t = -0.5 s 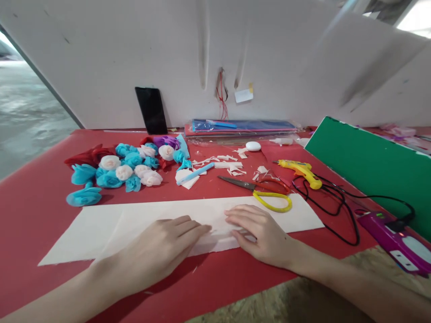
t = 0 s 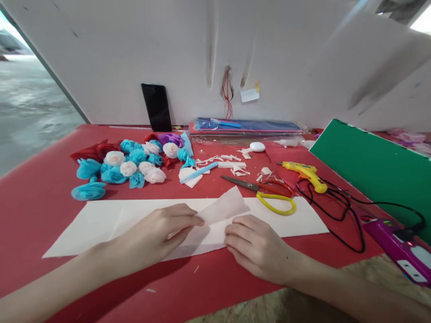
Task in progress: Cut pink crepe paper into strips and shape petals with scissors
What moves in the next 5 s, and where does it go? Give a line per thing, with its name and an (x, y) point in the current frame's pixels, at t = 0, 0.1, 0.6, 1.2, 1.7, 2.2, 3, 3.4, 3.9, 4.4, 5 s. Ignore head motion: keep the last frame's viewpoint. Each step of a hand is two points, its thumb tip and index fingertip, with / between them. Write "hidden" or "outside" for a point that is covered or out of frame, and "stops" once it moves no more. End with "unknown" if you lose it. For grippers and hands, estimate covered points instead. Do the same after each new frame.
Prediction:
short pale pink crepe paper piece: (192, 217) (192, 215) (192, 210) (196, 218) (190, 204) (191, 200) (189, 216) (195, 212) (201, 230) (193, 202) (192, 204)
short pale pink crepe paper piece: (195, 244) (192, 249) (182, 281) (193, 284) (201, 269) (192, 248) (187, 260) (185, 262) (194, 253) (190, 247) (191, 248)
long pale pink crepe paper strip: (138, 214) (138, 214) (138, 214) (138, 214) (197, 217) (192, 214) (200, 229) (197, 235) (191, 214) (199, 216) (197, 219)
left hand: (188, 222)/(204, 227) (187, 219)/(202, 223) (179, 217)/(194, 220) (158, 236)/(197, 230) (162, 214)/(195, 215) (163, 210)/(191, 215) (183, 234)/(196, 225) (181, 234)/(197, 222) (161, 245)/(201, 237) (169, 222)/(195, 220) (164, 229)/(197, 227)
right hand: (230, 246)/(225, 247) (232, 254)/(229, 257) (224, 312)/(208, 287) (217, 310)/(197, 307) (214, 305)/(191, 291) (208, 313)/(194, 263) (207, 316)/(194, 267) (221, 262)/(208, 254) (215, 292)/(201, 274) (204, 293)/(200, 243) (201, 282)/(200, 237)

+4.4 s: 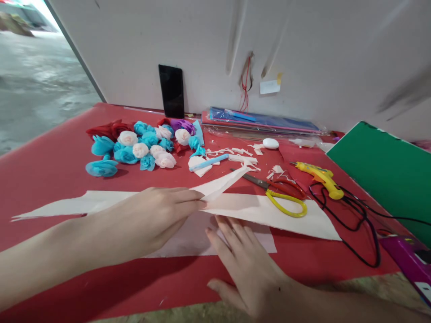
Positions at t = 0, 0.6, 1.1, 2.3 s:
short pale pink crepe paper piece: (203, 191) (203, 193) (205, 180) hidden
short pale pink crepe paper piece: (195, 235) (197, 236) (195, 234) (260, 247)
right hand: (207, 282)/(206, 233) (205, 271)/(206, 227) (204, 287)/(203, 236) (200, 317)/(207, 244)

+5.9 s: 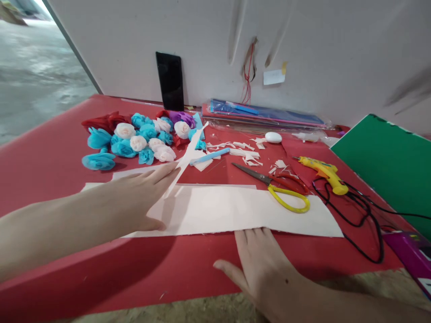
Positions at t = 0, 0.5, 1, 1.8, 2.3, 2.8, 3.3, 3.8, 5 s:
short pale pink crepe paper piece: hidden hidden (194, 181) (204, 227) (214, 219) (213, 228) (225, 214) (220, 238) (227, 198)
right hand: (218, 260)/(234, 224) (213, 283)/(223, 233) (223, 251)/(222, 214) (239, 206)/(238, 223) (236, 203)/(231, 196) (247, 203)/(239, 207) (267, 194)/(250, 188) (231, 221)/(230, 217) (248, 186)/(244, 184)

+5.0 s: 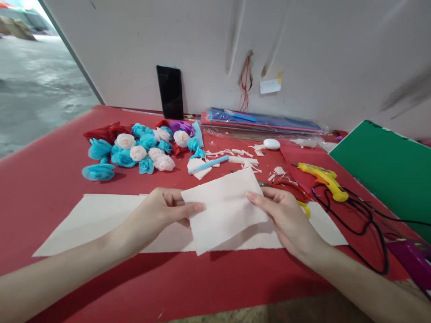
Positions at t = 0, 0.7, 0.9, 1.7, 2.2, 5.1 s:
short pale pink crepe paper piece: (226, 209) (227, 247) (218, 271) (220, 245) (243, 239) (257, 250)
right hand: (246, 196)/(242, 194) (249, 214)/(251, 211) (232, 243)/(232, 237) (247, 202)/(243, 206) (234, 189)/(234, 197) (233, 249)/(217, 217)

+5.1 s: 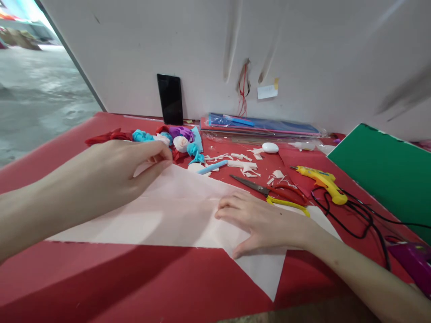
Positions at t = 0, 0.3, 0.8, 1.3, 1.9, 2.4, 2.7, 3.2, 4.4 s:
short pale pink crepe paper piece: (256, 256) (262, 265) (237, 224) (294, 219) (249, 207) (229, 216) (225, 216) (227, 222) (226, 226)
short pale pink crepe paper piece: (175, 193) (184, 199) (198, 209) (212, 220) (193, 254) (193, 254) (193, 254) (193, 254) (227, 242)
right hand: (232, 254)/(216, 222) (237, 254)/(228, 237) (233, 192)/(236, 195) (280, 182)/(285, 185) (256, 177)/(256, 175) (221, 232)/(224, 202) (239, 211)/(233, 209) (278, 189)/(281, 196) (280, 203)/(298, 218)

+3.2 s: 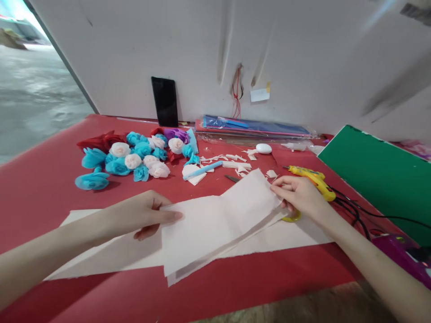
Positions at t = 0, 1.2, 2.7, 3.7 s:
short pale pink crepe paper piece: (222, 220) (222, 224) (223, 233) (229, 221)
short pale pink crepe paper piece: (215, 254) (222, 240) (223, 238) (232, 226)
left hand: (185, 218)/(151, 224) (184, 229)/(164, 234) (228, 207)/(233, 198) (233, 203)/(227, 225)
right hand: (270, 187)/(274, 194) (273, 201)/(290, 215) (263, 171)/(257, 177) (249, 175)/(250, 180)

